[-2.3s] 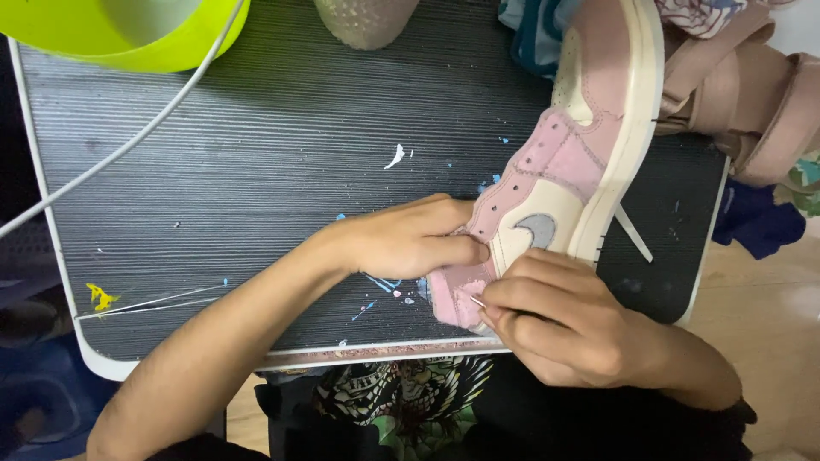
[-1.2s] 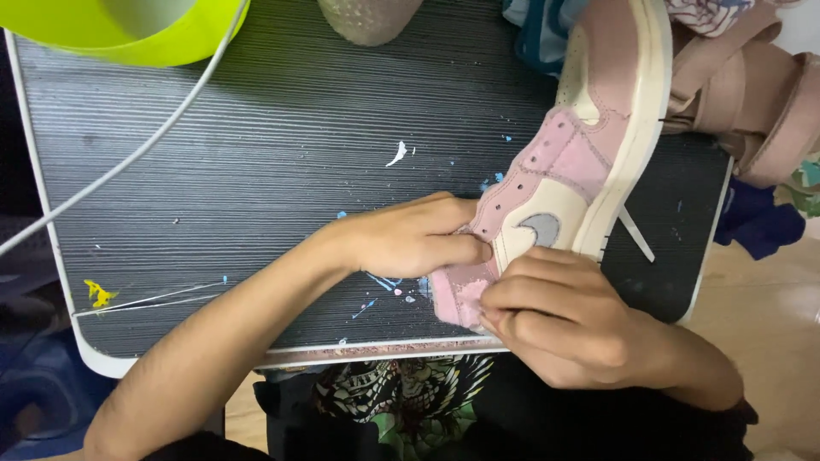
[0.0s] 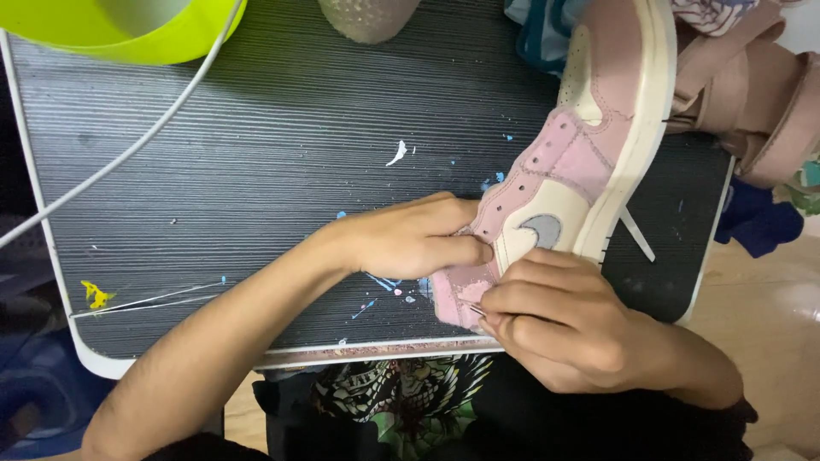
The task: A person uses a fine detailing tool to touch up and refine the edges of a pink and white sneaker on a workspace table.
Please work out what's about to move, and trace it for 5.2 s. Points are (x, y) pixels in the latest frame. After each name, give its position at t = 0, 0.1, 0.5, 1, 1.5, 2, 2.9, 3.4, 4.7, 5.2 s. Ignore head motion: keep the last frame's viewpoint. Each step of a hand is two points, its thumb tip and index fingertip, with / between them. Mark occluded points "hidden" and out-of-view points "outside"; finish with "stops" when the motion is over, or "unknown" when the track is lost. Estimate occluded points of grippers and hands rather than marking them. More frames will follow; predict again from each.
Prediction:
right hand: (477, 312)/(523, 331) (478, 312)/(521, 331) (481, 313)/(530, 334) (482, 318)/(531, 337) (482, 319)/(530, 339) (482, 318)/(533, 341) (483, 322)/(534, 341) (487, 319)/(541, 341) (483, 308)/(526, 328) (481, 307)/(527, 330)

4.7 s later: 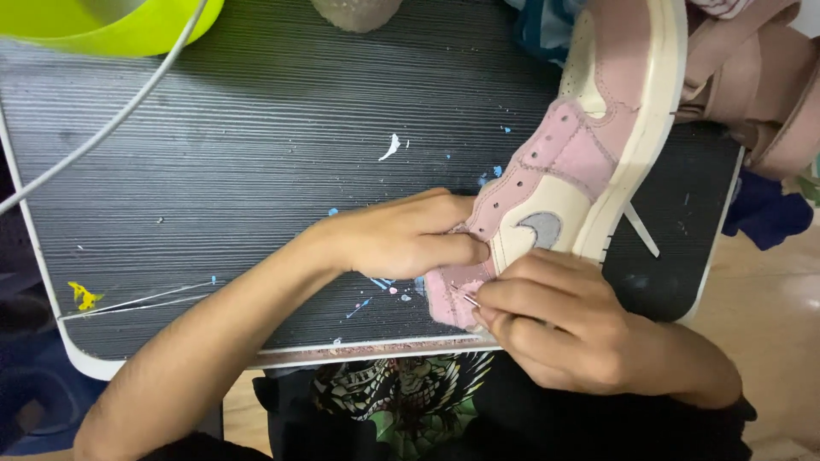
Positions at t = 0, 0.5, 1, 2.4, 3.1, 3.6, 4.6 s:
thin metal detailing tool: (507, 316) (507, 319) (507, 320) (519, 320) (516, 330) (523, 330) (529, 319)
right hand: (480, 312)/(524, 332) (478, 311)/(525, 334) (475, 312)/(523, 333) (495, 314)/(543, 339) (493, 319)/(538, 346) (501, 309)/(554, 352) (504, 304)/(555, 340)

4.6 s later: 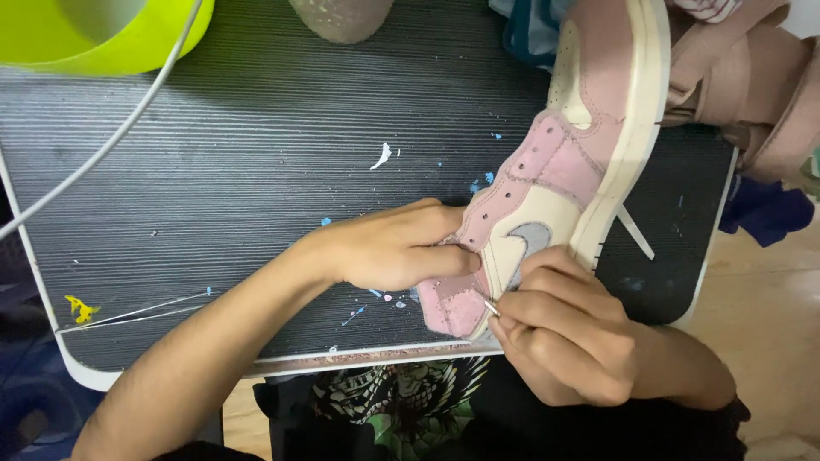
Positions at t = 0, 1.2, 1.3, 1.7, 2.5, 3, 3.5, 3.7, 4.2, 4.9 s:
thin metal detailing tool: (519, 325) (528, 317) (548, 340) (558, 339) (543, 327) (541, 326) (544, 328) (562, 338) (561, 350) (559, 352)
right hand: (494, 311)/(545, 346) (496, 306)/(536, 333) (500, 311)/(544, 340) (504, 317)/(552, 342) (503, 316)/(546, 336) (502, 315)/(546, 337) (505, 318)/(551, 341) (510, 321)/(559, 344) stops

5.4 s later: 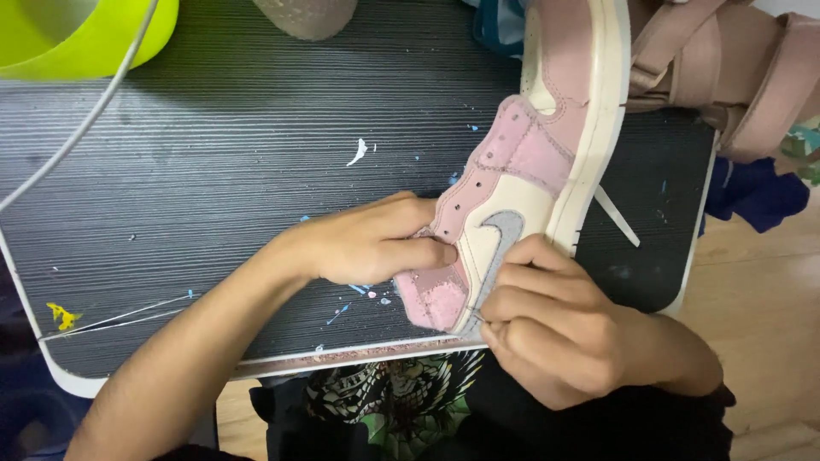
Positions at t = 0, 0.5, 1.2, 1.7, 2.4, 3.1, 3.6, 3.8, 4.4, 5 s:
pink and white sneaker: (528, 177) (539, 190) (550, 237) (550, 237) (550, 237) (549, 239) (537, 204) (519, 185) (534, 195) (536, 194)
thin metal detailing tool: (519, 336) (569, 324) (567, 317) (564, 319) (570, 338) (554, 356) (525, 355) (516, 320) (515, 304) (518, 299)
left hand: (456, 255)/(421, 257) (460, 258)/(491, 216) (424, 253)/(423, 157) (415, 251)/(419, 190) (478, 456)/(518, 413) (436, 241)/(443, 201) (495, 270)/(514, 261) (488, 258)/(493, 265) (488, 270)/(455, 272) (492, 269)/(457, 274)
right hand: (483, 322)/(542, 351) (515, 300)/(536, 311) (525, 287)/(541, 283) (524, 289)/(532, 279) (548, 312)/(517, 291) (541, 322)/(518, 345) (477, 344)/(511, 363) (494, 336)/(522, 337) (510, 313)/(535, 324) (514, 299)/(524, 320)

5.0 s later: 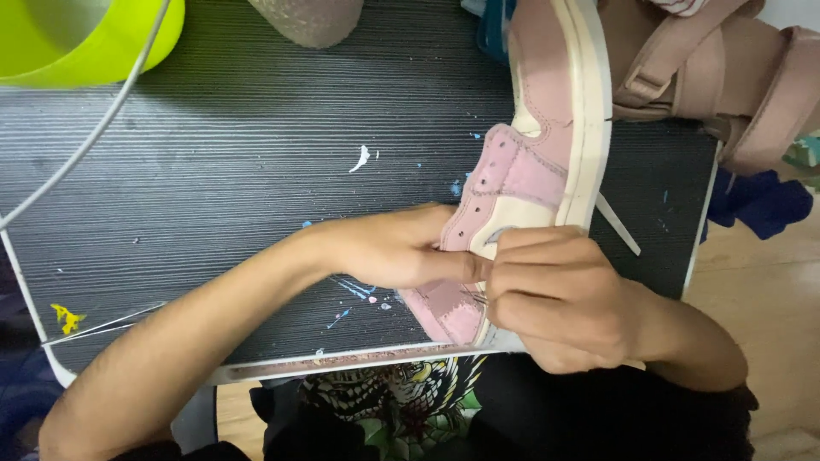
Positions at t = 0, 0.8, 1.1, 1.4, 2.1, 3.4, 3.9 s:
thin metal detailing tool: (510, 300) (508, 300) (524, 309) (527, 307) (521, 312) stops
left hand: (487, 270)/(452, 275) (484, 270)/(453, 271) (489, 270)/(453, 274) (488, 270)/(455, 273) (487, 271)/(456, 279) (485, 271)/(461, 283) (486, 275)/(470, 283)

